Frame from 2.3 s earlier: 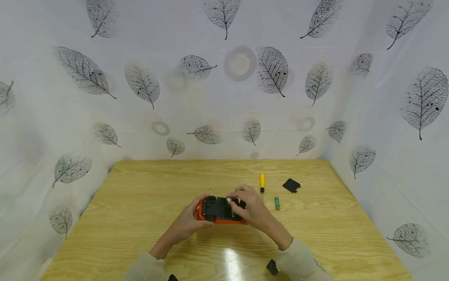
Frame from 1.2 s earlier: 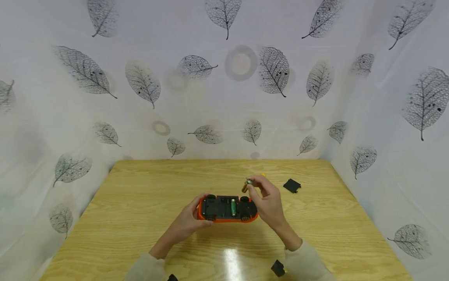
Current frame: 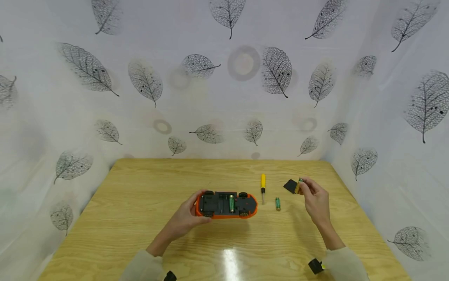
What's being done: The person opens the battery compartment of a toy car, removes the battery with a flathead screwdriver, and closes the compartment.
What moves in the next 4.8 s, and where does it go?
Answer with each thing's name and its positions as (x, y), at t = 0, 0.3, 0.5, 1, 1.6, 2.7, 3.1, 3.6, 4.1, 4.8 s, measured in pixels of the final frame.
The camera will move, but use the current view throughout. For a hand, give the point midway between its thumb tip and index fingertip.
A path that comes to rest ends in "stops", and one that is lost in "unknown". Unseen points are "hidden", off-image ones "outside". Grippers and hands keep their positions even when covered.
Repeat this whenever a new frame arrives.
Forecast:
gold and green battery: (298, 186) (299, 190) (297, 193) (295, 197) (290, 204) stops
right hand: (301, 183) (300, 185) (298, 188) (296, 192) (290, 198) (287, 201) (288, 200) (291, 198) (283, 186) (248, 190)

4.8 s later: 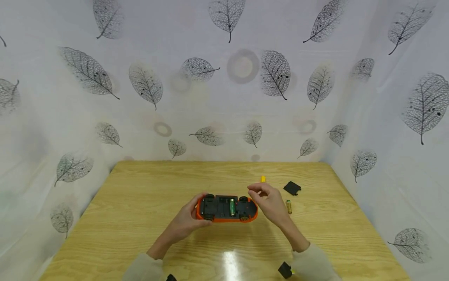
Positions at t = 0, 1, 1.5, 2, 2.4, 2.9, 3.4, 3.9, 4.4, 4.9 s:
green battery: (232, 207) (233, 208) (233, 207) (234, 207) (234, 207) (247, 196) (277, 192) (292, 194) (301, 198) (302, 200)
right hand: (248, 191) (232, 204) (232, 203) (232, 203) (232, 207) (249, 195) (277, 187) (293, 189) (302, 191) (302, 194)

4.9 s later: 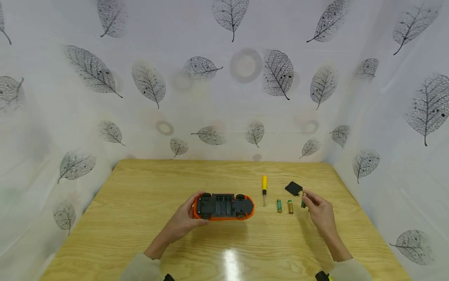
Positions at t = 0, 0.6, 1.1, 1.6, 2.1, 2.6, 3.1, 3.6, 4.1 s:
green battery: (304, 201) (302, 206) (302, 210) stops
right hand: (304, 194) (300, 200) (300, 205) (300, 206) (299, 207) (300, 206) (301, 203) (307, 193) (302, 189)

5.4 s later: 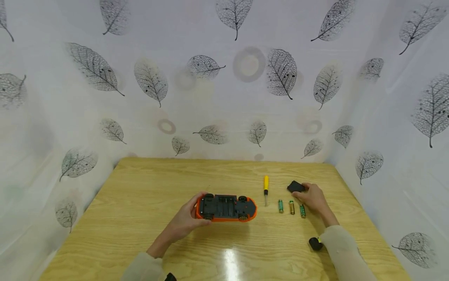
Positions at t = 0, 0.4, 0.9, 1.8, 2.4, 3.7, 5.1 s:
black battery compartment cover: (296, 187) (298, 184) (295, 183) (277, 187) (256, 194) (232, 205) (227, 205)
right hand: (297, 190) (300, 186) (297, 184) (279, 189) (256, 195) (233, 206) (229, 207)

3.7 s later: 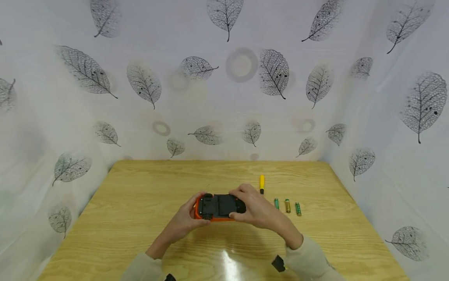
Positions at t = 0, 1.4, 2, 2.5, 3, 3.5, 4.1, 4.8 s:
right hand: (228, 206) (225, 207) (228, 207) (230, 203) (230, 203) (230, 204) (232, 199) (244, 202)

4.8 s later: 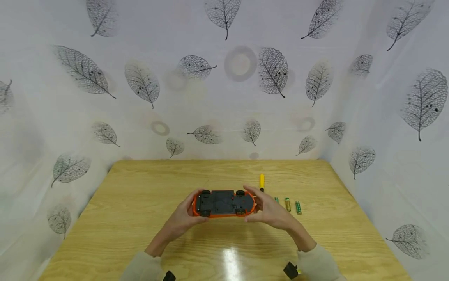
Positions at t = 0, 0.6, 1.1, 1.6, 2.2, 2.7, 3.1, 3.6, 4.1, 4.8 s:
left hand: (207, 205) (208, 204) (205, 204) (200, 192) (201, 195) (200, 195) (202, 195) (204, 197) stops

